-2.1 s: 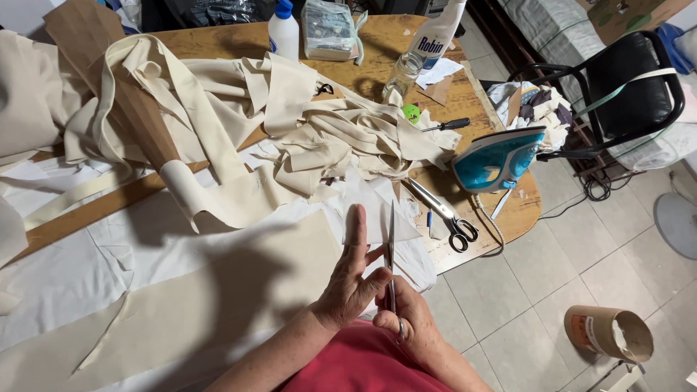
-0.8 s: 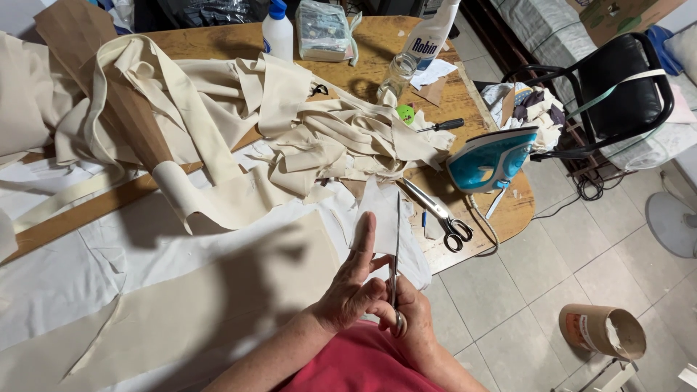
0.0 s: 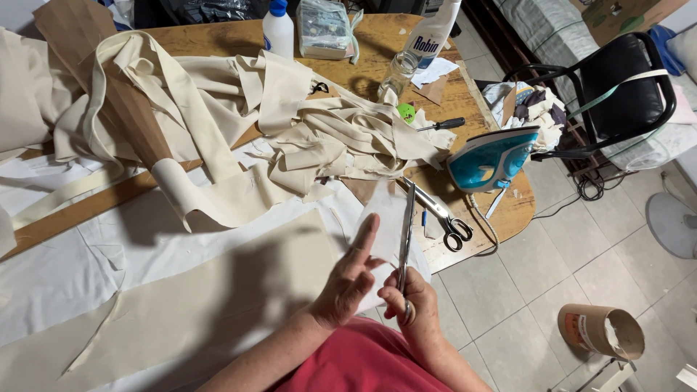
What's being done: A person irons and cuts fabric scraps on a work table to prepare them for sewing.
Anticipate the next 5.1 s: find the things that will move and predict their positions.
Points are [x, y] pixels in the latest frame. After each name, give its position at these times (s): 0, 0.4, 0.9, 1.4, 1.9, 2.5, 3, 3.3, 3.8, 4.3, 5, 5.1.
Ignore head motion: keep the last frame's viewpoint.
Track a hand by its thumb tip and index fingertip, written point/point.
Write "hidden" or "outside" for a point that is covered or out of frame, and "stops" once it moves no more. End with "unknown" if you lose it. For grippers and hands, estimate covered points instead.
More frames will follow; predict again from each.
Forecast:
silver scissors: [404, 256] [404, 293] [394, 282] [400, 276] [399, 273] [409, 255] stops
small white interfacing piece: [386, 218] [350, 211] [358, 230] [363, 236] [362, 236] [324, 280] [308, 291] [312, 296] [309, 280] [316, 260] stops
left hand: [367, 277]/[376, 220] [349, 230]/[346, 209] [360, 248]/[355, 218] [364, 251]/[361, 221] [365, 248]/[363, 220] [330, 301]/[322, 255] [316, 314]/[305, 267] [315, 304]/[315, 267] [300, 266]/[294, 265] [304, 238]/[297, 239] [310, 242]/[297, 234] [310, 241]/[300, 237]
right hand: [381, 288]/[390, 291] [408, 342]/[413, 321] [394, 329]/[394, 305] [393, 318]/[401, 302] [385, 313]/[411, 306] [394, 287]/[417, 277] [346, 287]/[349, 282] [322, 294]/[326, 293] [315, 301]/[325, 308] [314, 289]/[315, 301] [318, 287]/[335, 298] [322, 282]/[342, 283]

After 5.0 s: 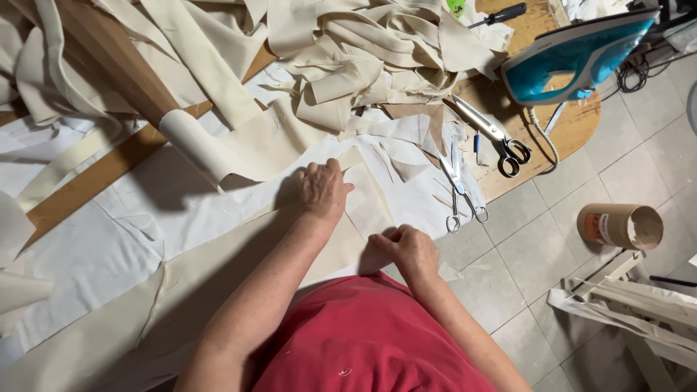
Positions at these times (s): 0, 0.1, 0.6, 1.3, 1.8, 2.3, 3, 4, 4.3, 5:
small white interfacing piece: [366, 203] [367, 203] [363, 211] [379, 230] hidden hidden hidden hidden hidden [374, 303]
long cream fabric strip: [196, 285] [196, 285] [196, 285] [220, 254] [226, 273] [227, 272] [222, 272] [201, 290] [215, 297] [238, 291]
left hand: [352, 183]/[337, 176] [353, 183]/[341, 179] [358, 196]/[353, 196] [259, 235]/[264, 238] [351, 265]/[324, 247] [361, 246]/[353, 215] [357, 241]/[355, 229] [383, 298]/[368, 286] [367, 245]/[373, 228] [365, 258]/[348, 229]
right hand: [374, 235]/[391, 242] [377, 230]/[397, 227] [383, 212]/[385, 162] [382, 223]/[381, 223] [382, 243]/[383, 244] [399, 251]/[392, 244] [379, 215]/[388, 199] [368, 229]/[370, 220] [377, 234]/[382, 227] [453, 224]/[476, 201]

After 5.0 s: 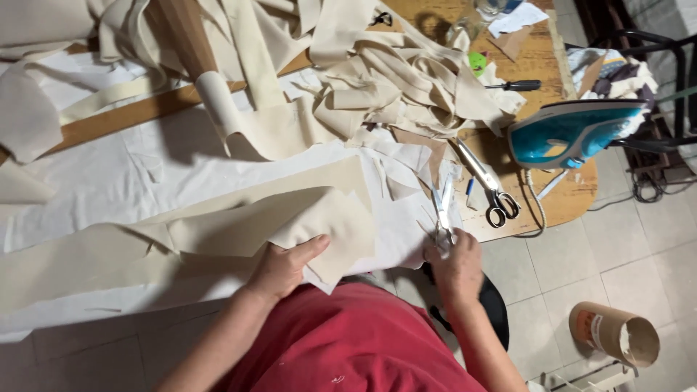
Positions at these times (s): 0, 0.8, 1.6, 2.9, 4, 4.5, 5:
silver scissors: [442, 221] [414, 289] [383, 256] [381, 255] [363, 278] [350, 273] [346, 272]
small white interfacing piece: [325, 283] [350, 220] [348, 208] [346, 209] [297, 234] [303, 243] [308, 242]
long cream fabric strip: [207, 236] [191, 236] [192, 231] [192, 231] [159, 239] stops
left hand: [329, 238]/[322, 209] [298, 249]/[299, 226] [303, 241]/[303, 222] [304, 240]/[307, 222] [299, 192]/[296, 187] [304, 202]/[302, 193] [308, 202]/[309, 195]
right hand: [426, 248]/[452, 232] [440, 335]/[404, 295] [395, 314]/[397, 285] [386, 308]/[397, 285] [409, 325]/[395, 297] [390, 321]/[382, 288] [377, 316]/[385, 291]

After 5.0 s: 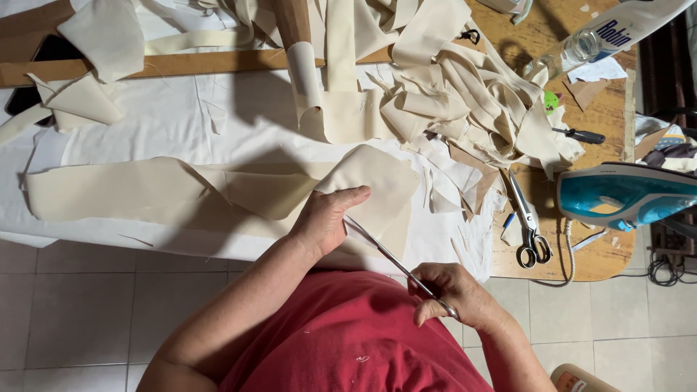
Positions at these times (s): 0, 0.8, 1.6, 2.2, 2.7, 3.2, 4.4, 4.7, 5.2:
silver scissors: [401, 268] [400, 265] [398, 259] [400, 263] [462, 227] [465, 232] stops
long cream fabric strip: [223, 191] [223, 189] [220, 188] [222, 187] [212, 181] [213, 186] [220, 189] [225, 191] [234, 191]
left hand: [368, 191]/[368, 185] [369, 190]/[366, 186] [368, 188]/[366, 185] [361, 186]/[359, 187] [316, 170]/[314, 158] [327, 173]/[324, 162] [358, 199]/[360, 224] [354, 230]/[335, 237] [375, 240]/[386, 218]
right hand: [408, 319]/[418, 297] [409, 314]/[423, 299] [407, 311]/[419, 296] [411, 315]/[435, 295] [459, 271]/[479, 242] [342, 229]/[332, 211] [363, 207]/[378, 209] [384, 224]/[401, 209] [384, 223]/[403, 214]

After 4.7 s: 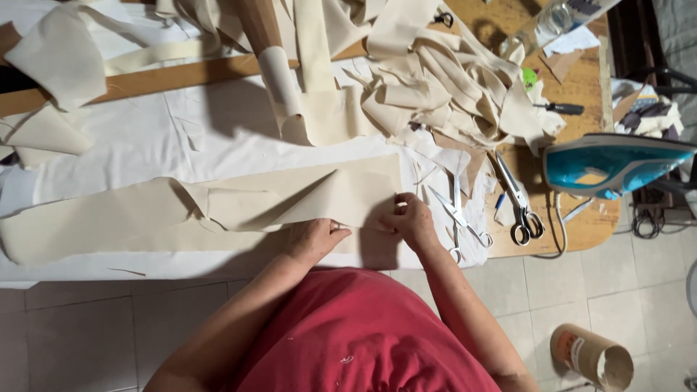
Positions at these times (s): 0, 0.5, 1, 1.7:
long cream fabric strip: [212, 209] [221, 208] [232, 211] [235, 210]
left hand: [349, 231]/[331, 241] [371, 238]/[379, 215] [368, 243]/[383, 217] [351, 189]/[346, 181]
right hand: [378, 221]/[393, 203] [378, 220]/[395, 207] [385, 205]/[395, 212] [392, 209]/[400, 221]

